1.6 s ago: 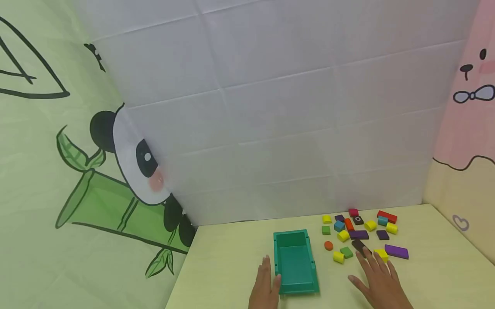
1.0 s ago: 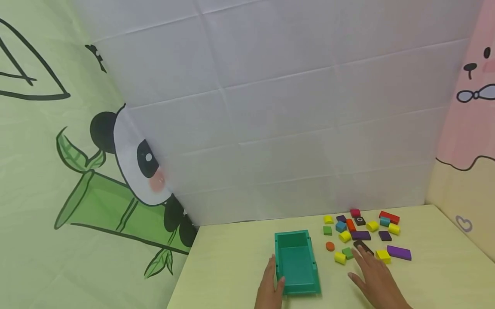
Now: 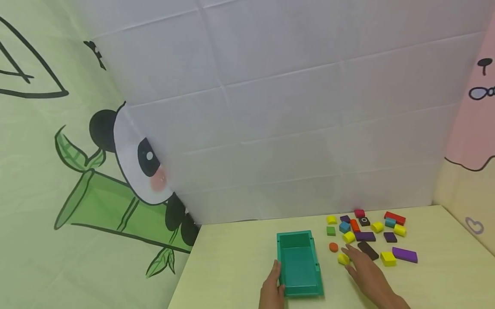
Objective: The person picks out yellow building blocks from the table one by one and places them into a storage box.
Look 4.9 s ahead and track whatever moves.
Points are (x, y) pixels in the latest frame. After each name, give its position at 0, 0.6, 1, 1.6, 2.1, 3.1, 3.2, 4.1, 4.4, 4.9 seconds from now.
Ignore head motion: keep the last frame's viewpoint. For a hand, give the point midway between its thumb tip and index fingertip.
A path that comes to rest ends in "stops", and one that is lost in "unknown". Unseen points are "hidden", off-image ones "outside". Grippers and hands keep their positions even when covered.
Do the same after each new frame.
yellow cylinder block: (343, 259) (343, 259) (340, 268) (340, 267) (340, 267) (327, 252) (324, 251) (292, 267) (289, 272) (287, 277)
right hand: (335, 257) (328, 265) (329, 266) (330, 265) (330, 265) (318, 251) (315, 251) (284, 268) (281, 272) (278, 276)

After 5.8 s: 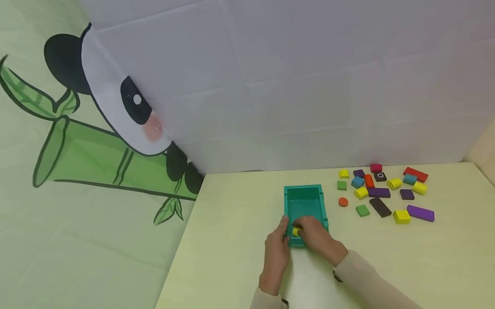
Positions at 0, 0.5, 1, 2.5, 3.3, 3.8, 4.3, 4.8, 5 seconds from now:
yellow cylinder block: (361, 192) (361, 192) (361, 192) (361, 192) (360, 189) (359, 186) (358, 181) (359, 175) (359, 173)
right hand: (288, 227) (288, 227) (288, 225) (348, 188) (349, 189) (349, 188) (348, 184) (350, 177) (348, 175)

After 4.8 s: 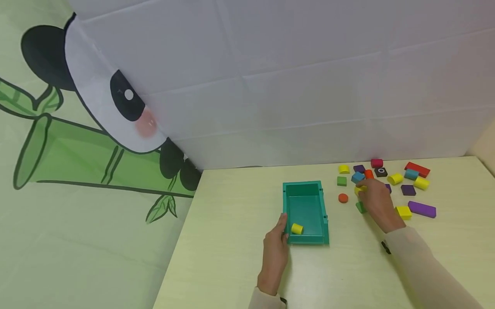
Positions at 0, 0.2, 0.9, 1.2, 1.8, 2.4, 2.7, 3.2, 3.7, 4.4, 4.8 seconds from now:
yellow cylinder block: (360, 189) (359, 187) (340, 200) (329, 205) (309, 211) (298, 219) (294, 222) (291, 227) (290, 230) stops
left hand: (280, 223) (279, 223) (272, 233) (270, 236) unknown
right hand: (350, 190) (348, 188) (329, 200) (319, 205) (300, 211) (288, 220) (283, 223) (280, 227) (279, 229) stops

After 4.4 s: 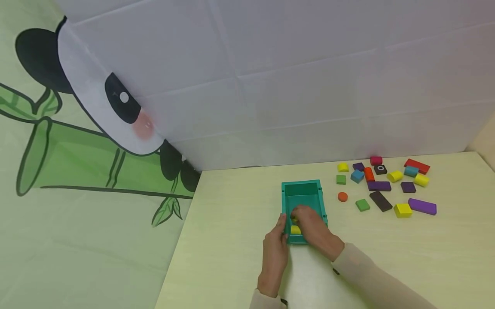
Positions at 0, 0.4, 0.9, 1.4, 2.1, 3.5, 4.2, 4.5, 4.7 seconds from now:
right hand: (286, 219) (286, 219) (286, 220) (287, 216) (302, 203) (359, 188) (379, 194) (383, 196) (384, 198)

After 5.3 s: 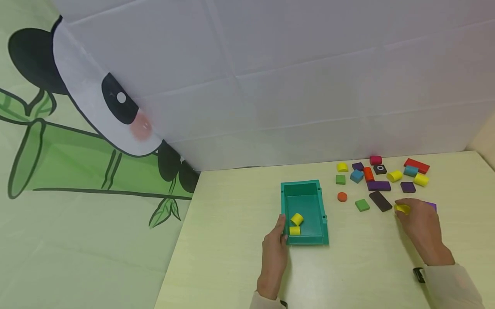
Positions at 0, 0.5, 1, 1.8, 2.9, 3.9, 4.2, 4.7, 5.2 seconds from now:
yellow cube block: (402, 209) (401, 208) (401, 206) (389, 201) (356, 193) (323, 190) (315, 191) (301, 196) (296, 200)
right hand: (387, 208) (387, 207) (387, 204) (378, 200) (345, 192) (314, 189) (305, 190) (290, 196) (286, 200)

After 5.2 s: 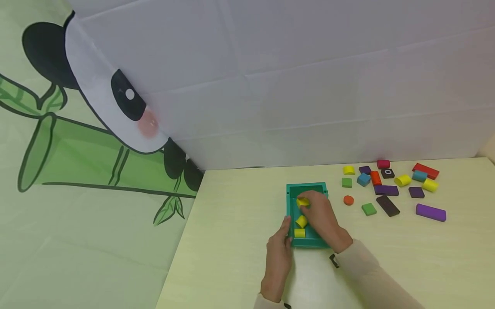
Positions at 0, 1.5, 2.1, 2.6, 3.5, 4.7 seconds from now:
yellow cube block: (303, 202) (298, 210) stops
right hand: (292, 202) (287, 208) (287, 209) (288, 205) (306, 188) (334, 169)

